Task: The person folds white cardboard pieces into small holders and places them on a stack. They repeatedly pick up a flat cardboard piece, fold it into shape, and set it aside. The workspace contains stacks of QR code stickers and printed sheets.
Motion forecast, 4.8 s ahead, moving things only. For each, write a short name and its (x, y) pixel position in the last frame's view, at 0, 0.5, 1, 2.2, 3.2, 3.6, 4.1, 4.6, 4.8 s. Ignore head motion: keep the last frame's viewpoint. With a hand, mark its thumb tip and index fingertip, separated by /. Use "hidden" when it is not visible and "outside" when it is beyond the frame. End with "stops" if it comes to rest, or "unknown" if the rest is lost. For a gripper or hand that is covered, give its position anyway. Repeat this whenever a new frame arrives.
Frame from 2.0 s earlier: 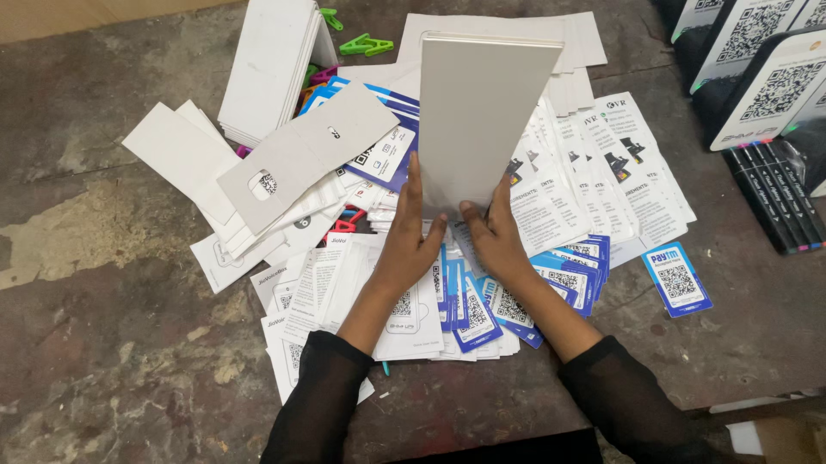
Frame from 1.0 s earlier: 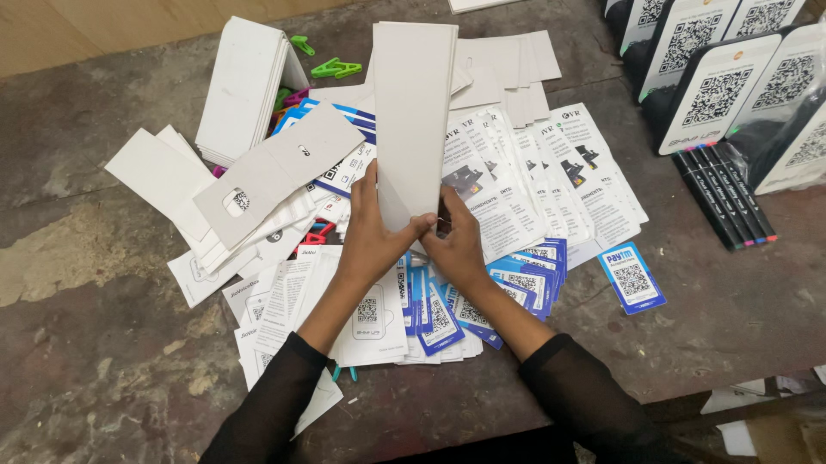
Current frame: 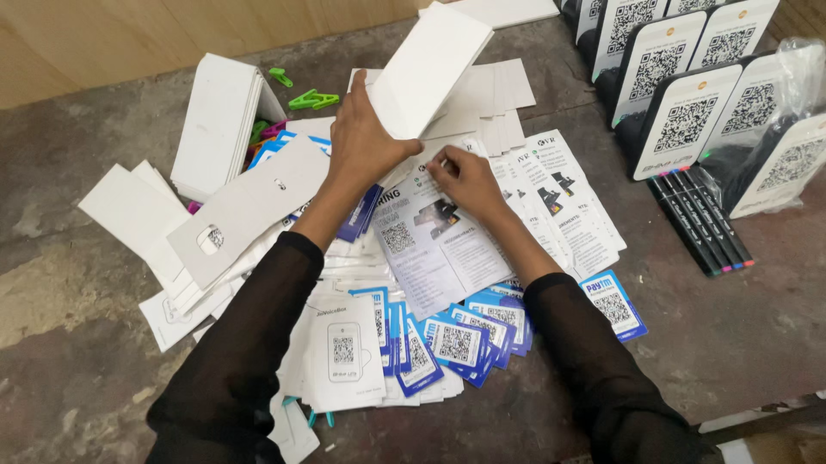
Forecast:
stack of plain white cardboard strips: (426, 73) (478, 38) (486, 18) (486, 8) stops
bunch of small blue Paytm QR stickers: (452, 344) (452, 344) (452, 344) (452, 344) (452, 344) (452, 344) (452, 344) (453, 370) (460, 358)
pile of printed flyers: (439, 238) (439, 238) (439, 238) (439, 238) (439, 238) (439, 238) (465, 244) (447, 245) (447, 245)
left hand: (417, 149)/(355, 71) (453, 95)/(437, 23) (462, 62)/(468, 12) (453, 43)/(470, 18) (473, 22)/outside (502, 94)/(475, 64) (492, 110)/(472, 80) (487, 125)/(472, 107) (458, 206)/(453, 178)
right hand: (429, 166)/(434, 170) (430, 149)/(431, 153) (437, 146)/(436, 152) (445, 157)/(446, 158) (444, 155)/(444, 158) (445, 158)/(447, 162) (477, 231)/(479, 212) (464, 397)/(456, 331) (455, 389)/(438, 340)

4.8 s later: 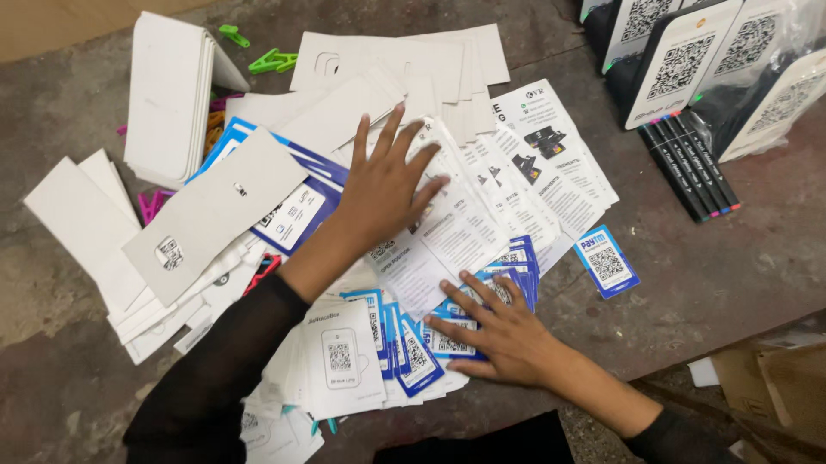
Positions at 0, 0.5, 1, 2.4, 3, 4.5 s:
white die-cut cardboard piece: (214, 215) (214, 215) (214, 215) (227, 197) (311, 138) (332, 128)
bunch of small blue Paytm QR stickers: (452, 333) (438, 275) (427, 266) (413, 266) (412, 275) (410, 278)
pile of white QR instruction leaflets: (339, 357) (317, 360) (302, 369) (311, 377) stops
pile of printed flyers: (432, 226) (400, 203) (388, 210) (375, 212) stops
left hand: (439, 184)/(431, 153) (427, 358)/(411, 292) (408, 326)/(390, 275) (247, 242)/(167, 185) (258, 203)/(245, 188) (278, 155)/(287, 137)
right hand: (451, 369)/(430, 323) (409, 311)/(387, 270) (417, 284)/(397, 268) (408, 290)/(393, 278) (409, 282)/(395, 262) (465, 124)/(447, 91)

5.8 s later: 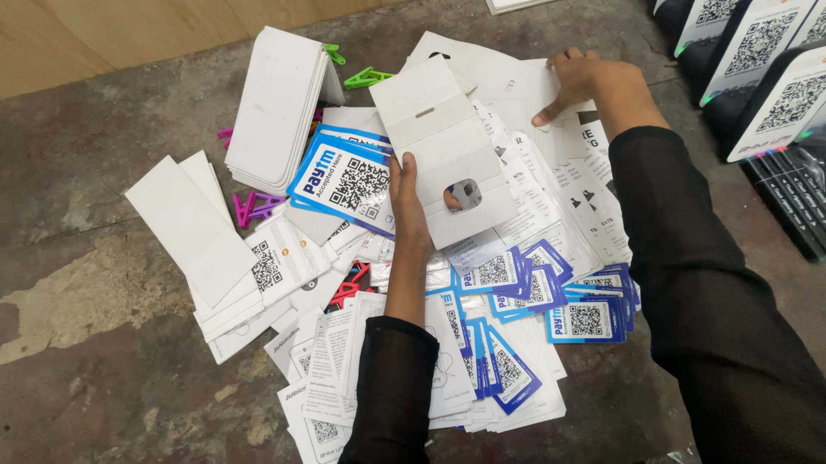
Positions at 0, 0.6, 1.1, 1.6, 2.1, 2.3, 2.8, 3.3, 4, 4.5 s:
white die-cut cardboard piece: (443, 152) (448, 153) (444, 153) (446, 156) (446, 156) (445, 156) (445, 151) (467, 246) (536, 226) (553, 186)
bunch of white die-cut cardboard pieces: (503, 84) (507, 87) (503, 89) (501, 91) (496, 79) (491, 78) (507, 37) (523, 237) (614, 243) (631, 195)
left hand: (406, 156)/(411, 142) (411, 154)/(414, 140) (408, 155)/(413, 141) (407, 157)/(410, 141) (410, 154)/(418, 142) (408, 155)/(415, 142) (409, 150)/(419, 140) (450, 177)/(465, 169) (492, 225)/(501, 194) (525, 220)/(530, 183)
right hand: (538, 132)/(555, 64) (537, 132)/(562, 109) (537, 127)/(552, 128) (549, 118)/(547, 84) (556, 128)/(533, 78) (554, 127)/(535, 81) (568, 65)/(572, 49) (619, 201)/(586, 167) (631, 197)/(659, 149) (628, 204)/(596, 189)

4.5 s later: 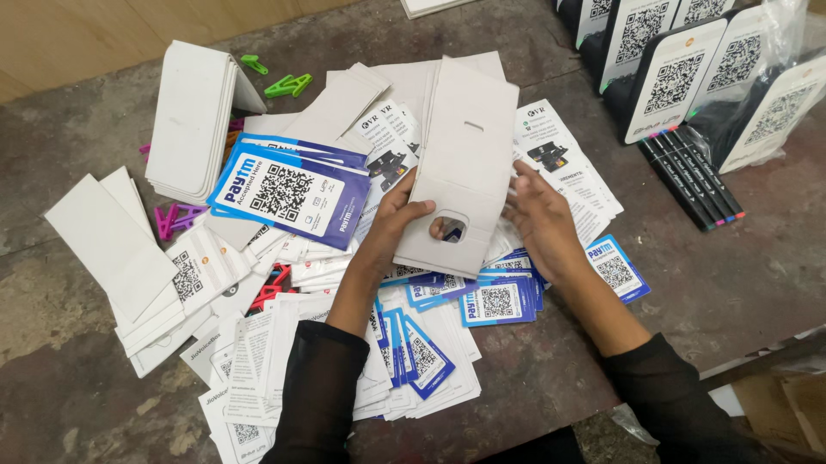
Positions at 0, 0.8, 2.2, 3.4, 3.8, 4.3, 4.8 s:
white die-cut cardboard piece: (460, 168) (470, 167) (438, 206) (449, 194) (448, 192) (446, 209) (484, 208)
bunch of white die-cut cardboard pieces: (460, 168) (470, 167) (438, 206) (449, 194) (448, 192) (446, 209) (484, 208)
left hand: (433, 203)/(441, 167) (448, 194)/(465, 208) (388, 197)/(444, 180) (421, 183)/(437, 172) (429, 181)/(438, 172) (423, 180)/(435, 176) (408, 164)/(446, 163)
right hand: (526, 178)/(504, 167) (502, 193)/(475, 198) (463, 235)/(460, 260) (473, 216)/(460, 245) (472, 218)/(462, 241) (495, 209)/(496, 176) (504, 191)/(507, 161)

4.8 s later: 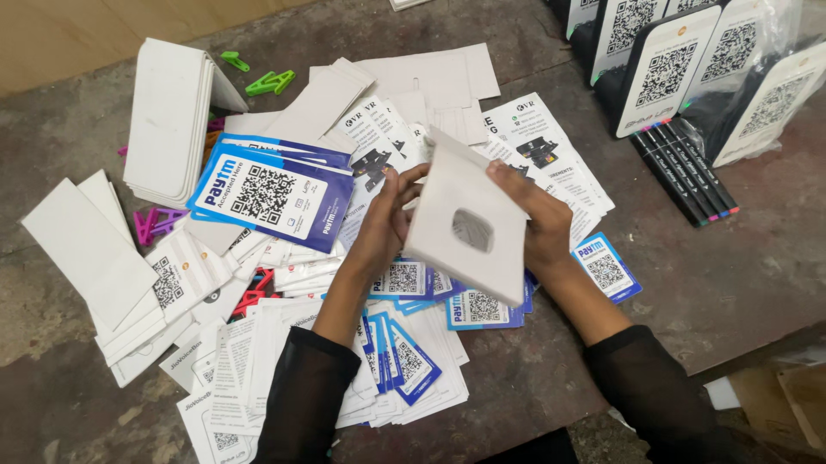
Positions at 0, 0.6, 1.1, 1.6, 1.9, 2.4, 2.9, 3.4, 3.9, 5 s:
white die-cut cardboard piece: (470, 217) (551, 168) (519, 168) (540, 166) (540, 164) (462, 73) (471, 16) (464, 11) (467, 5) (467, 24)
bunch of white die-cut cardboard pieces: (470, 217) (551, 168) (519, 168) (540, 166) (540, 164) (462, 73) (471, 16) (464, 11) (467, 5) (467, 24)
white die-cut cardboard piece: (419, 77) (415, 71) (418, 69) (420, 94) (416, 112) stops
left hand: (392, 171)/(432, 169) (468, 95)/(447, 64) (451, 66)/(425, 46) (447, 82)/(436, 68) (444, 95)/(436, 81) (378, 69)/(377, 56) (379, 58)/(377, 52) (381, 56)/(383, 53) (382, 57)/(388, 53) (413, 72)/(409, 79)
right hand: (490, 199)/(492, 169) (548, 165)/(558, 135) (515, 176)/(532, 139) (528, 170)/(537, 139) (531, 167)/(541, 133) (506, 83)/(483, 51) (486, 29)/(473, 6) (475, 24)/(462, 3) (484, 21)/(467, 1) (468, 72)/(456, 62)

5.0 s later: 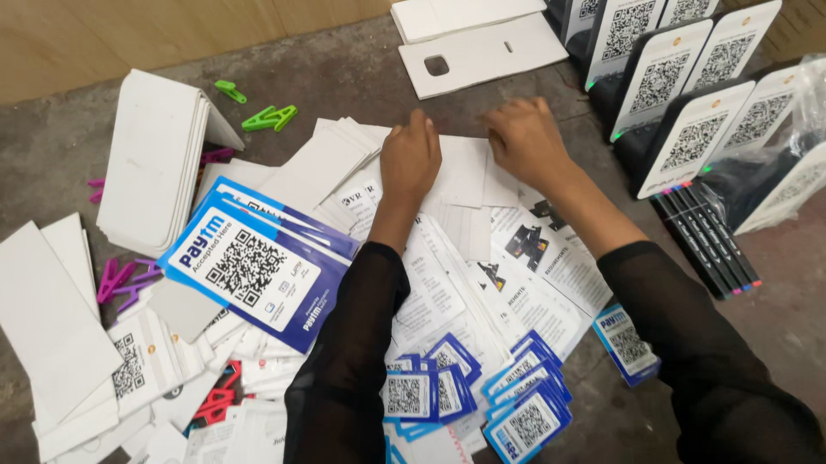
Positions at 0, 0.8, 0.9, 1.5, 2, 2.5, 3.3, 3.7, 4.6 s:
white die-cut cardboard piece: (445, 165) (445, 165) (445, 165) (445, 165) (445, 165) (445, 165) (445, 165) (428, 163) (504, 139)
bunch of small blue Paytm QR stickers: (432, 387) (411, 397) (419, 396) (401, 379) (405, 374) (419, 389) (416, 401) stops
pile of white QR instruction leaflets: (252, 436) outside outside (269, 420) (271, 425) (270, 443) stops
pile of printed flyers: (432, 284) (432, 284) (432, 284) (392, 304) (396, 320) (416, 319) (381, 457) stops
left hand: (430, 123)/(425, 129) outside outside (397, 451)/(370, 378) (398, 412)/(380, 351) (433, 250)/(408, 207) (449, 266)/(440, 233) (445, 263)/(438, 238) (443, 261)/(437, 236)
right hand: (493, 131)/(481, 119) outside outside outside/(375, 416) (404, 422)/(392, 372) (433, 378)/(434, 374) (474, 230)/(469, 213) (448, 193)/(462, 131) (532, 161)/(560, 143)

